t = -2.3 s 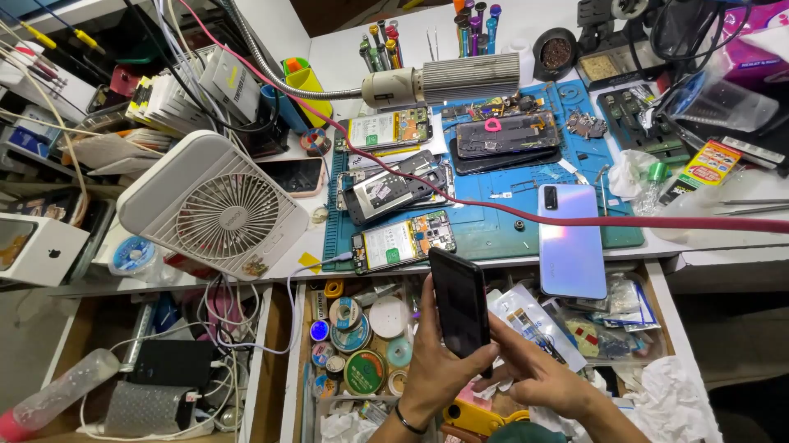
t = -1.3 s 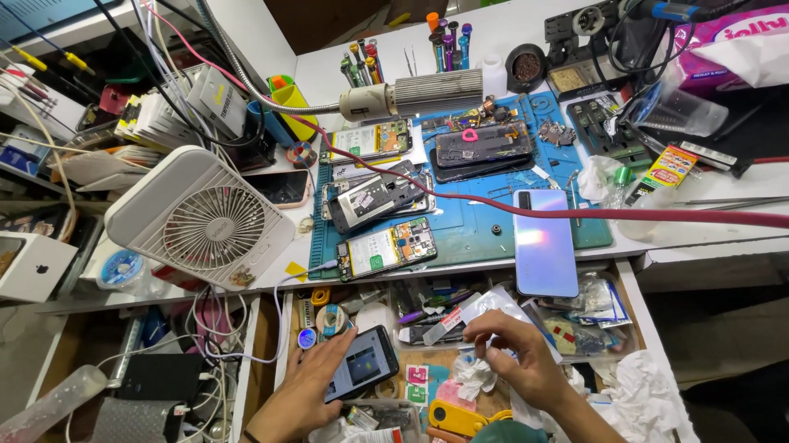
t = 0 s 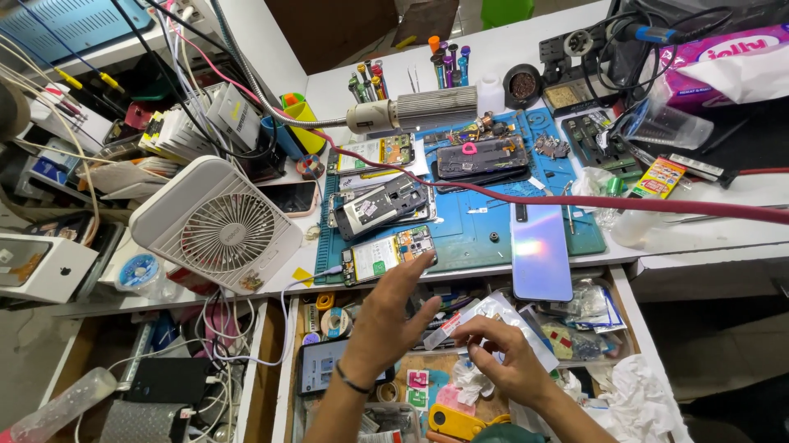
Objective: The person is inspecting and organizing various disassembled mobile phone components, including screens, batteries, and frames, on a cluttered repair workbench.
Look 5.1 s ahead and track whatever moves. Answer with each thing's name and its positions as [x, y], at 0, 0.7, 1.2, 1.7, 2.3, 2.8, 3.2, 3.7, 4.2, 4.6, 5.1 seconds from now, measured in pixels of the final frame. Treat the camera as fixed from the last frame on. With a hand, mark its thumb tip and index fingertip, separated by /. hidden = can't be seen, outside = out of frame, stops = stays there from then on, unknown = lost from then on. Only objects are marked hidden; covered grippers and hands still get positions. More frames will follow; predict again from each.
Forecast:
lavender phone back cover: [540, 251] [540, 251] [538, 246] [541, 249] [535, 255] [534, 255] [535, 254] [531, 246] [514, 227] [498, 236] [478, 272]
phone body with exposed battery: hidden hidden hidden hidden hidden hidden hidden [560, 265] [543, 264] [549, 262] [553, 259]
black-framed phone screen panel: hidden hidden hidden hidden hidden hidden hidden hidden hidden [497, 236] [478, 272]
left hand: [440, 302]/[431, 254] [461, 305]/[465, 278] [467, 305]/[471, 280] [516, 304]/[521, 272] [555, 307]/[528, 261] [561, 303]/[538, 256] [560, 310]/[540, 253] [546, 294]/[531, 250] [518, 271]/[514, 234] [443, 249]/[474, 237] [421, 279]/[453, 278]
right hand: [472, 347]/[452, 339] [575, 288]/[589, 272] [573, 288]/[549, 278] [570, 281]/[536, 268] [562, 296]/[537, 280] [563, 294]/[535, 283] [567, 289]/[523, 272] [567, 290]/[523, 278] [573, 290]/[540, 271] [587, 283]/[580, 260] [594, 272]/[583, 254]

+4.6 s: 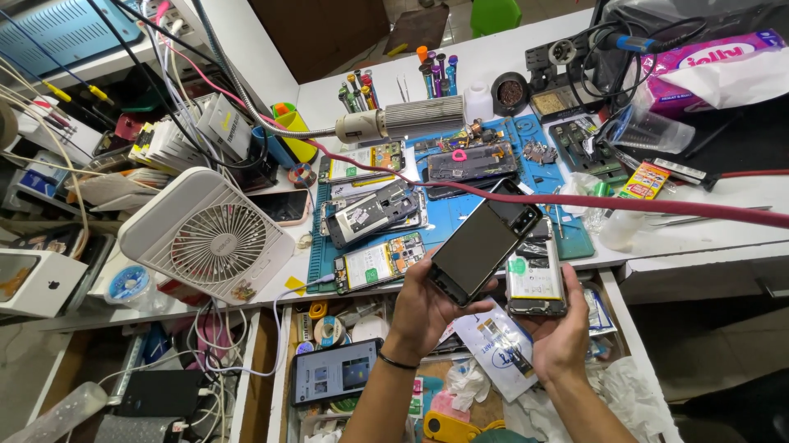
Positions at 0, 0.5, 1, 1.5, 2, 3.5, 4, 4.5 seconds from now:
lavender phone back cover: [485, 242] [467, 278] [469, 298] [473, 301] [476, 304] [494, 318] [497, 316] [485, 309]
phone body with exposed battery: [536, 267] [540, 264] [539, 263] [528, 248] [535, 247] [535, 240] stops
black-framed phone screen panel: [485, 242] [467, 278] [470, 298] [474, 302] [477, 305] [495, 319] [498, 317] [486, 310]
left hand: [431, 256]/[463, 243] [411, 286]/[442, 285] [424, 318]/[440, 306] [426, 319]/[447, 307] [430, 324]/[451, 308] [450, 338]/[458, 315] [483, 370]/[443, 298] [461, 365]/[441, 299]
right hand: [574, 288]/[568, 264] [581, 277]/[570, 259] [577, 295]/[551, 281] [562, 281]/[544, 278] [557, 277]/[551, 279] [511, 316]/[472, 289] [510, 312]/[473, 290] [496, 330]/[479, 277]

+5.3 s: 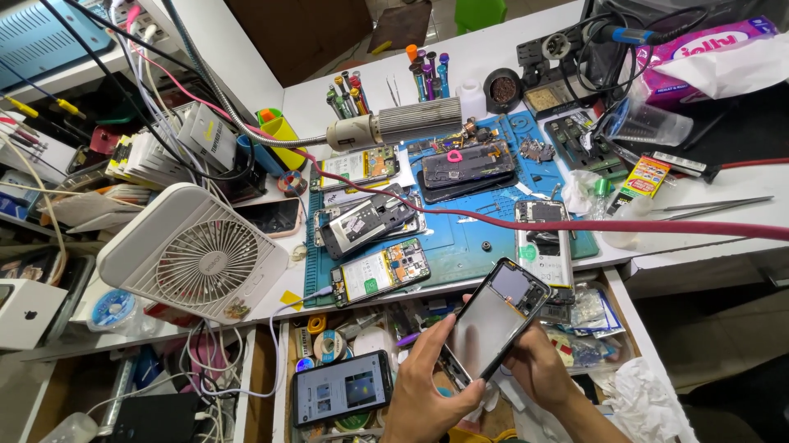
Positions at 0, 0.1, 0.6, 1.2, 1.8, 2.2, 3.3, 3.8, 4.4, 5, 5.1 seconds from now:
lavender phone back cover: [496, 322] [496, 322] [494, 354] [475, 372] [512, 308] [493, 318] [478, 326] [475, 328] [503, 309] [499, 314] [499, 314]
black-framed phone screen panel: [494, 321] [495, 321] [477, 320] [388, 281] [467, 359] [474, 346] stops
small round black part: [486, 246] [486, 246] [486, 246] [486, 246] [486, 246] [486, 246] [486, 246] [487, 244] [467, 255] [444, 269] [444, 269]
left hand: [478, 380]/[452, 312] [479, 379]/[454, 314] [455, 371]/[434, 312] [346, 327]/[333, 273] [462, 390]/[455, 334] [435, 257]/[441, 245] [479, 229]/[475, 223] [487, 249]/[495, 235] [434, 273]/[456, 226] [505, 378]/[472, 272] [503, 372]/[471, 273]
right hand: [508, 334]/[480, 331] [502, 347]/[504, 351] [504, 331]/[487, 338] [491, 355]/[452, 333] [545, 318]/[517, 287] [519, 330]/[505, 301] [501, 338]/[481, 308] [501, 344]/[492, 327] [529, 327]/[525, 315] [510, 331]/[495, 302] [507, 330]/[489, 306]

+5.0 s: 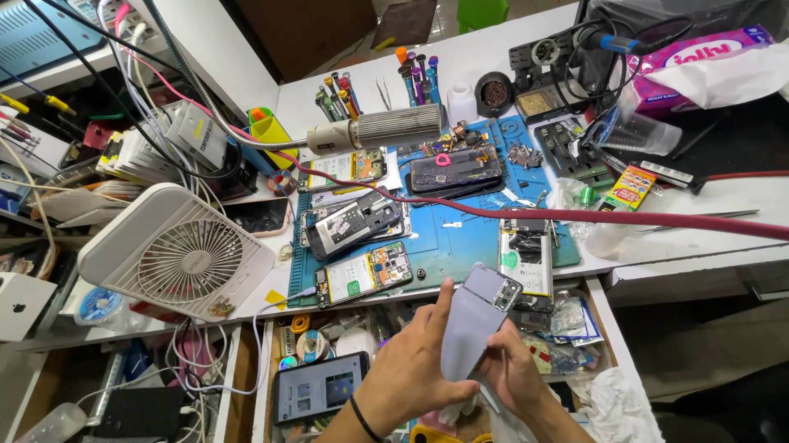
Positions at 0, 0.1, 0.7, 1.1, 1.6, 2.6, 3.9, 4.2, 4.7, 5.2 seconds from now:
lavender phone back cover: [476, 320] [475, 320] [473, 289] [469, 287] stops
small silver metal bracket: [452, 224] [452, 224] [452, 224] [452, 224] [455, 242] [462, 279] [462, 277] [463, 278] stops
left hand: [475, 385]/[448, 277] [474, 378]/[447, 279] [485, 324]/[442, 250] [451, 229]/[448, 217] [447, 217]/[449, 218] [459, 267]/[456, 275] [433, 214]/[435, 220] [437, 214]/[435, 219] [465, 262]/[457, 269] [454, 231]/[452, 239]
right hand: [487, 337]/[475, 307] [484, 335]/[468, 311] [495, 308]/[459, 305] [502, 305]/[465, 297] [501, 303]/[464, 296] [494, 301]/[460, 298] [494, 301]/[461, 298] [494, 302]/[463, 295] [492, 303]/[458, 302] [491, 302]/[459, 295]

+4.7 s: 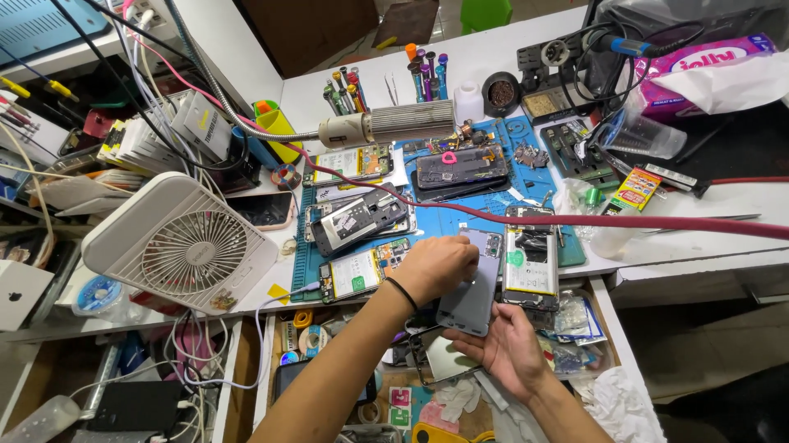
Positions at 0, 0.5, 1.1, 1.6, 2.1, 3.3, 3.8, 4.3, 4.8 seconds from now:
left hand: [470, 262]/[462, 268] [459, 231]/[457, 238] [435, 218]/[440, 222] [470, 264]/[456, 275] [451, 212]/[451, 219] [441, 209]/[449, 211] [447, 199]/[453, 206] [450, 203]/[456, 202] [464, 244]/[456, 253]

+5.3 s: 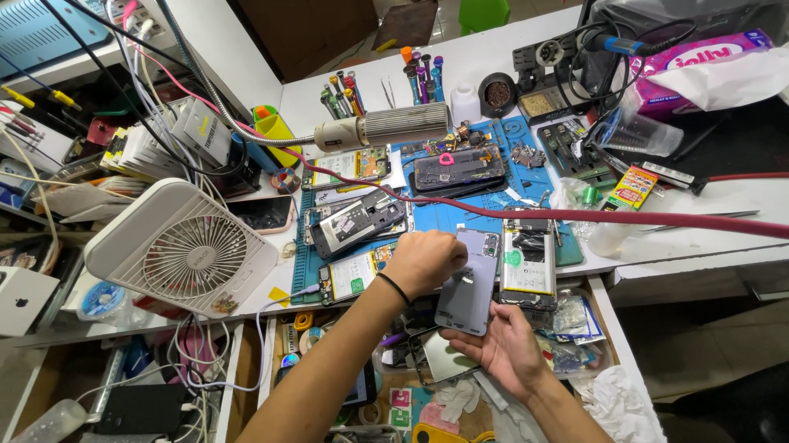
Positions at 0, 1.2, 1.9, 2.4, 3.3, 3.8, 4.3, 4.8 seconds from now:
left hand: [456, 255]/[452, 268] [454, 223]/[454, 221] [469, 211]/[464, 214] [467, 213]/[466, 214] [463, 247]/[461, 248] [466, 208]/[459, 219] [466, 210]/[463, 219] [465, 219]/[456, 227]

